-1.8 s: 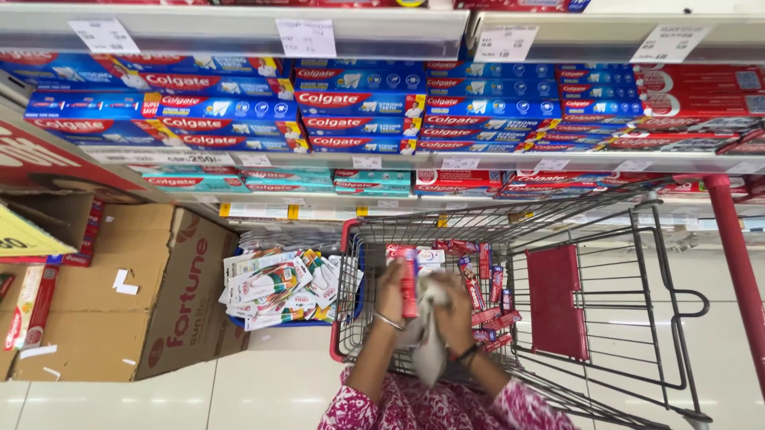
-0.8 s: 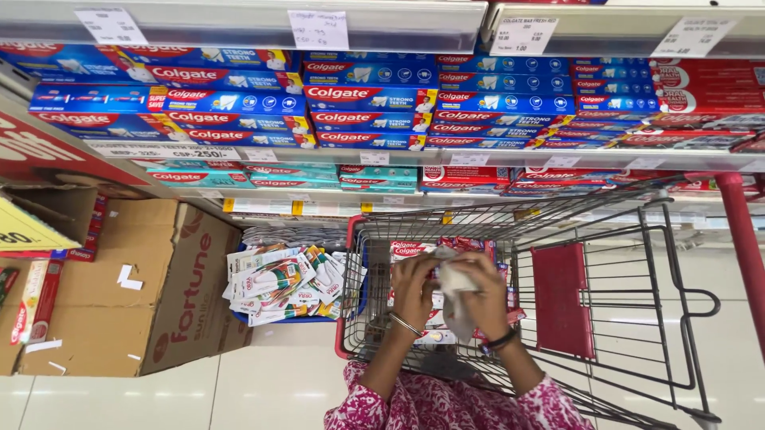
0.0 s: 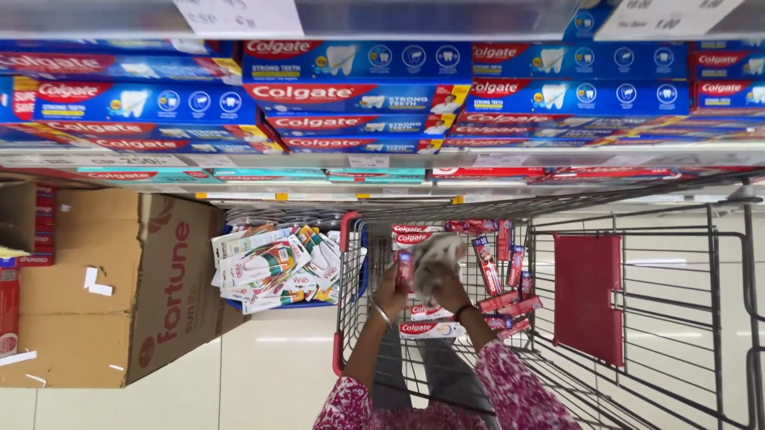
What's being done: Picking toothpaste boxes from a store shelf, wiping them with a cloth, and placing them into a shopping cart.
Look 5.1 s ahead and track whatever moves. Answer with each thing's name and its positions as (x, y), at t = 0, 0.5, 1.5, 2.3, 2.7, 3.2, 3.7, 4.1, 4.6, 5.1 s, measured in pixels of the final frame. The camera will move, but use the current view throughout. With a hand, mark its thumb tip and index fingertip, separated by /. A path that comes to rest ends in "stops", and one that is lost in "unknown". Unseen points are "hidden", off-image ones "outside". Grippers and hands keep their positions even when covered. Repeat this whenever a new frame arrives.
small red and blue toothpaste box: (404, 269) (458, 267) hidden outside outside hidden hidden hidden hidden hidden
small red and blue toothpaste box: (503, 240) (503, 240) (503, 240) (503, 240) (503, 240) (503, 240) (503, 240) (503, 240) (502, 243) (411, 285)
left hand: (406, 279)/(411, 260) (428, 275)/(414, 257) unknown
right hand: (435, 284)/(426, 263) (489, 273)/(488, 253) unknown

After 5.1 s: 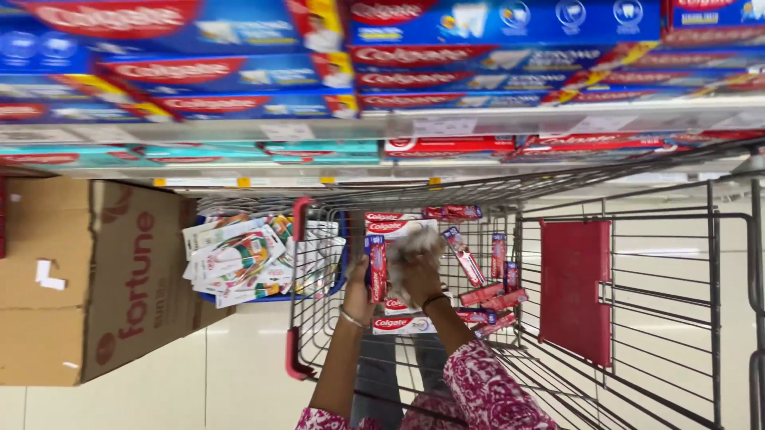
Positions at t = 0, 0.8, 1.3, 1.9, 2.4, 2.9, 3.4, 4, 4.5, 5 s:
pale patterned cloth: (412, 253) (418, 321) (386, 368) (449, 286) (450, 294) (391, 345) (399, 303) (423, 328) (436, 335) (431, 258)
small red and blue toothpaste box: (377, 268) (397, 254) (385, 271) (436, 319) (446, 312) (399, 249) (393, 247) (387, 275) (439, 279) (422, 277)
left hand: (363, 257)/(382, 256) (398, 255)/(406, 244) (369, 264)/(366, 230) (420, 280)/(418, 252) (437, 281)/(436, 271) (389, 261)/(383, 239) (397, 267)/(389, 238) (377, 265)/(371, 235) (426, 286)/(428, 257) (412, 278)/(414, 261)
right hand: (403, 275)/(396, 260) (411, 309)/(416, 294) (403, 310)/(404, 304) (453, 255)/(452, 251) (459, 254)/(457, 248) (410, 309)/(416, 268) (421, 295)/(430, 263) (421, 302)/(418, 289) (448, 281)/(443, 273) (447, 253)/(446, 240)

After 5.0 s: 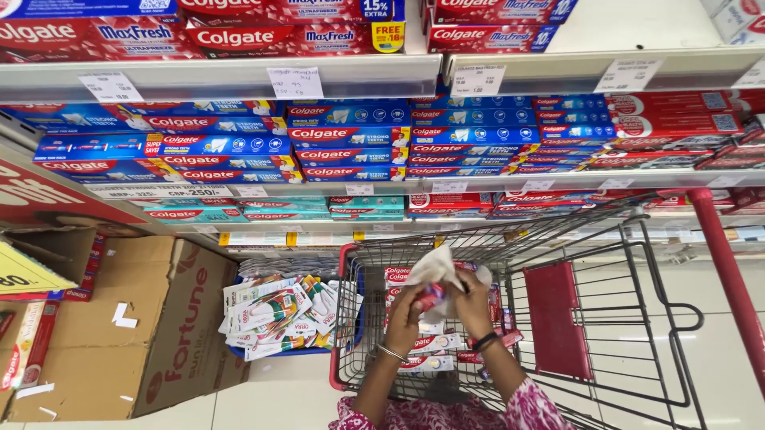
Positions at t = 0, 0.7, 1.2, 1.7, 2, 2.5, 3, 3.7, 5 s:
pale patterned cloth: (438, 275) (412, 288) (425, 305) stops
small red and blue toothpaste box: (430, 296) (389, 291) (417, 289) (463, 245) (541, 116) outside outside outside hidden
left hand: (422, 299)/(423, 286) (382, 288)/(388, 284) (402, 283)/(409, 278) (433, 264)/(425, 239) (478, 145)/(465, 104) outside outside outside (469, 316)/(471, 319)
right hand: (447, 284)/(445, 274) (412, 304)/(406, 281) (436, 290)/(432, 277) (497, 245)/(498, 224) (588, 133)/(609, 102) outside outside outside (483, 315)/(493, 310)

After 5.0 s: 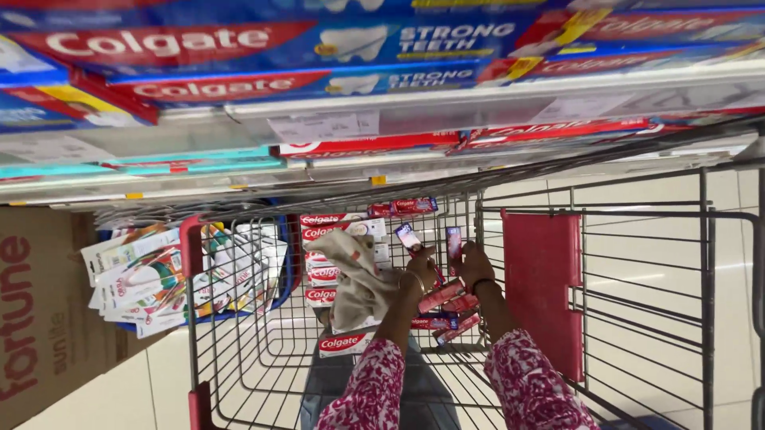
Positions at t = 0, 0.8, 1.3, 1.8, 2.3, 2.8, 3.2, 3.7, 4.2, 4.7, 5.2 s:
pale patterned cloth: (356, 277) (356, 324) (327, 362) (334, 389) (368, 370) outside (371, 408) (381, 388) outside (378, 377) (359, 310)
small red and blue toothpaste box: (454, 247) (358, 257) (331, 293) (344, 343) (368, 340) (378, 319) (370, 334) (374, 339) (320, 300) (335, 319) (315, 309)
left hand: (435, 257)/(438, 258) (345, 252)/(356, 249) (318, 315)/(320, 300) (331, 332)/(326, 310) (370, 359)/(353, 328) (358, 333)/(362, 311) (362, 354)/(352, 316) (359, 350)/(370, 321) (322, 319)/(341, 306) (330, 340)/(320, 310) (322, 330)/(308, 302)
right hand: (451, 261)/(463, 254) (374, 298)/(369, 277) (355, 332)/(364, 305) (357, 317)/(360, 295) (397, 301)/(414, 266) (401, 318)/(418, 274) (400, 317)/(409, 278) (411, 309)/(420, 273) (337, 404)/(341, 360) (390, 327)/(387, 308) (381, 273)/(392, 247)

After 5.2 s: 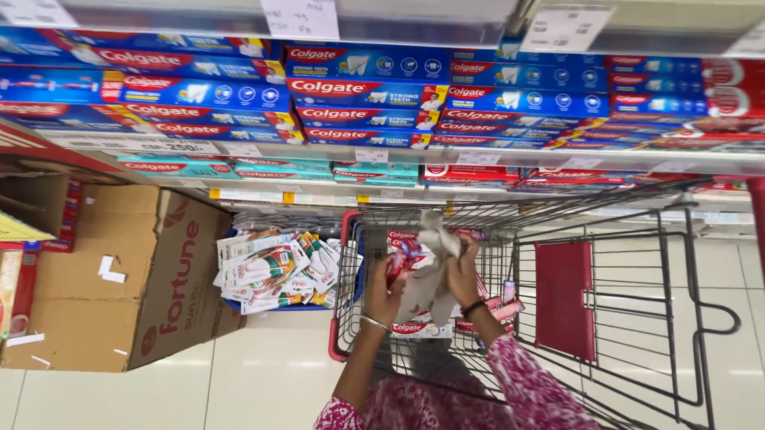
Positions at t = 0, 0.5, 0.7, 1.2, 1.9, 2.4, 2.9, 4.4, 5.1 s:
pale patterned cloth: (435, 263) (446, 285) (445, 275) stops
small red and blue toothpaste box: (400, 263) (400, 278) (406, 275) (448, 233) outside outside outside hidden hidden
small red and blue toothpaste box: (461, 233) (461, 233) (461, 233) (461, 233) (461, 233) (461, 233) (461, 233) (461, 233) (449, 208)
left hand: (406, 275)/(397, 256) (394, 287)/(389, 273) (399, 284)/(390, 266) (421, 241)/(406, 226) outside outside outside (447, 276)/(450, 269) (453, 214)/(440, 195)
right hand: (445, 250)/(455, 233) (429, 292)/(428, 286) (437, 267)/(432, 260) (481, 243)/(485, 218) outside outside outside (508, 257)/(506, 252) (460, 218)/(472, 205)

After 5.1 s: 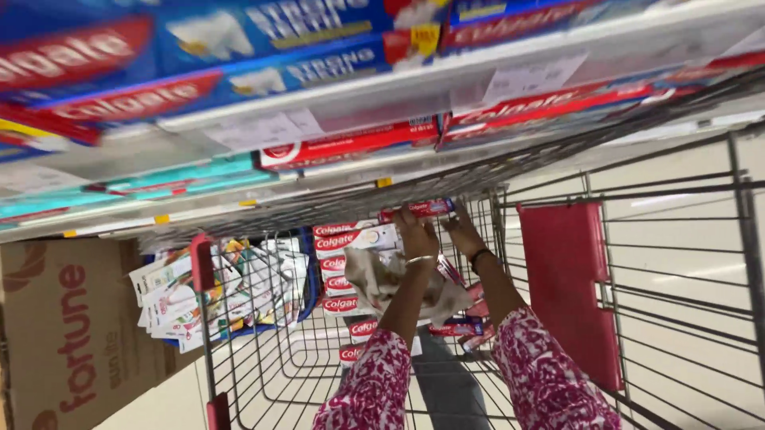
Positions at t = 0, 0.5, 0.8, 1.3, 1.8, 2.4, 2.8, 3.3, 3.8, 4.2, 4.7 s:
pale patterned cloth: (388, 282) (388, 282) (415, 314) (410, 306) (410, 329) (386, 345) (360, 386) (378, 367) (374, 358) (363, 399) (420, 366)
small red and blue toothpaste box: (424, 210) (413, 261) (391, 288) (388, 315) (378, 347) (360, 324) (351, 328) (360, 340) (365, 315) (368, 315) (359, 320)
left hand: (426, 223)/(404, 201) (410, 273)/(409, 275) (376, 298)/(387, 294) (395, 363)/(386, 324) (373, 387)/(370, 336) (356, 349)/(361, 313) (322, 348)/(341, 326) (350, 354)/(367, 340) (348, 345)/(368, 341) (354, 352)/(369, 340) (346, 352)/(360, 347)
right hand: (443, 220)/(457, 198) (444, 259)/(439, 242) (424, 313)/(431, 295) (400, 307)/(417, 290) (399, 332)/(417, 304) (375, 338)/(395, 318) (346, 390)/(355, 367) (359, 376)/(383, 350) (358, 374)/(372, 347) (347, 415)/(363, 389) (416, 355)/(431, 333)

